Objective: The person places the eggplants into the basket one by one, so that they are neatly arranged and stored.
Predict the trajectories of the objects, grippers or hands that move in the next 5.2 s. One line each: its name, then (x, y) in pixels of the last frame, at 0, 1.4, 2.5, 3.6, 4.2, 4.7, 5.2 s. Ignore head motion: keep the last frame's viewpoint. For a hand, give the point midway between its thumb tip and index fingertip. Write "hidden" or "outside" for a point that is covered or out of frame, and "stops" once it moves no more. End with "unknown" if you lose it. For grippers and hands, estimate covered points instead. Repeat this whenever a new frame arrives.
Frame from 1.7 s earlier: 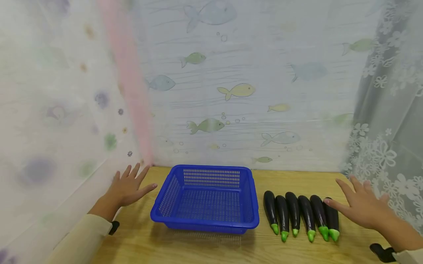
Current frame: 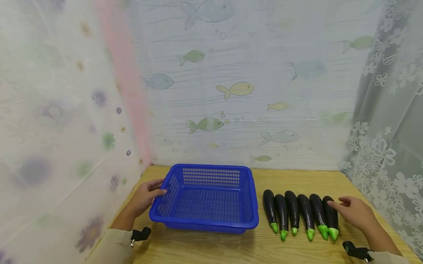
blue plastic basket: (206, 199) (210, 201) (210, 202) (212, 202) (216, 202) stops
dark purple eggplant: (331, 217) (334, 216) (317, 198) (273, 180) (252, 180) (235, 181) (223, 183)
right hand: (332, 200) (334, 204) (318, 186) (272, 169) (251, 168) (234, 170) (222, 173)

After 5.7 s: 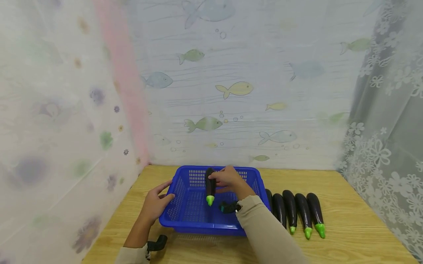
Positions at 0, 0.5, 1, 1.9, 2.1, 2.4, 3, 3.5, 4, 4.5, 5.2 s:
dark purple eggplant: (210, 186) (200, 190) (194, 199) (192, 202) (186, 204) stops
right hand: (210, 176) (201, 180) (198, 190) (195, 194) (194, 194) (194, 195) (196, 196) (197, 196) (197, 192) (193, 185) (206, 179)

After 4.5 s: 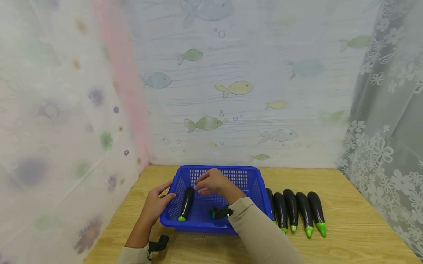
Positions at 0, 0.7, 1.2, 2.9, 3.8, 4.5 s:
right hand: (193, 185) (206, 179) (238, 175) (314, 189) (317, 196) (319, 198)

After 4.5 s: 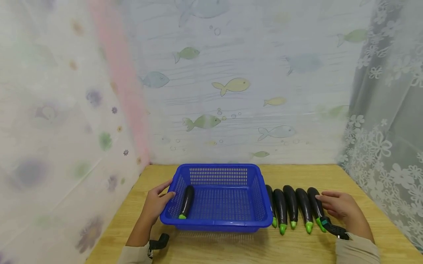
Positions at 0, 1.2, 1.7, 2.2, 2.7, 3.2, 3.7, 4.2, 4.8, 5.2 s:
dark purple eggplant: (317, 208) (317, 208) (319, 207) (318, 205) (316, 197) (311, 192) (301, 188) (291, 180) (280, 174) (270, 173)
right hand: (318, 194) (315, 196) (317, 195) (318, 192) (318, 185) (311, 179) (303, 175) (294, 167) (283, 161) (273, 161)

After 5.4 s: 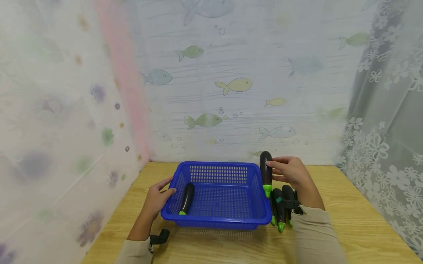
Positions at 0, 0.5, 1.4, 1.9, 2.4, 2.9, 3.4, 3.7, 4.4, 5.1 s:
dark purple eggplant: (266, 172) (259, 173) (234, 177) (217, 186) (209, 191) (209, 194) (206, 198) (202, 199) stops
right hand: (268, 161) (259, 162) (233, 165) (215, 174) (210, 180) (211, 184) (208, 187) (204, 190) (202, 192) (205, 184)

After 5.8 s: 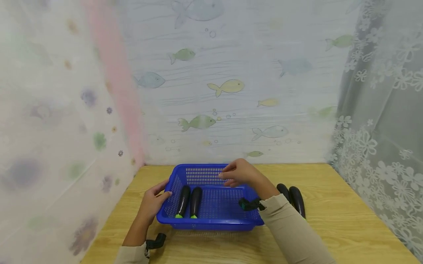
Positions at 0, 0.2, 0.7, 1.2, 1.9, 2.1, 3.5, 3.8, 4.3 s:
right hand: (219, 174) (229, 172) (269, 173) (293, 180) (300, 193) (299, 194) (299, 193) (300, 190) (299, 185)

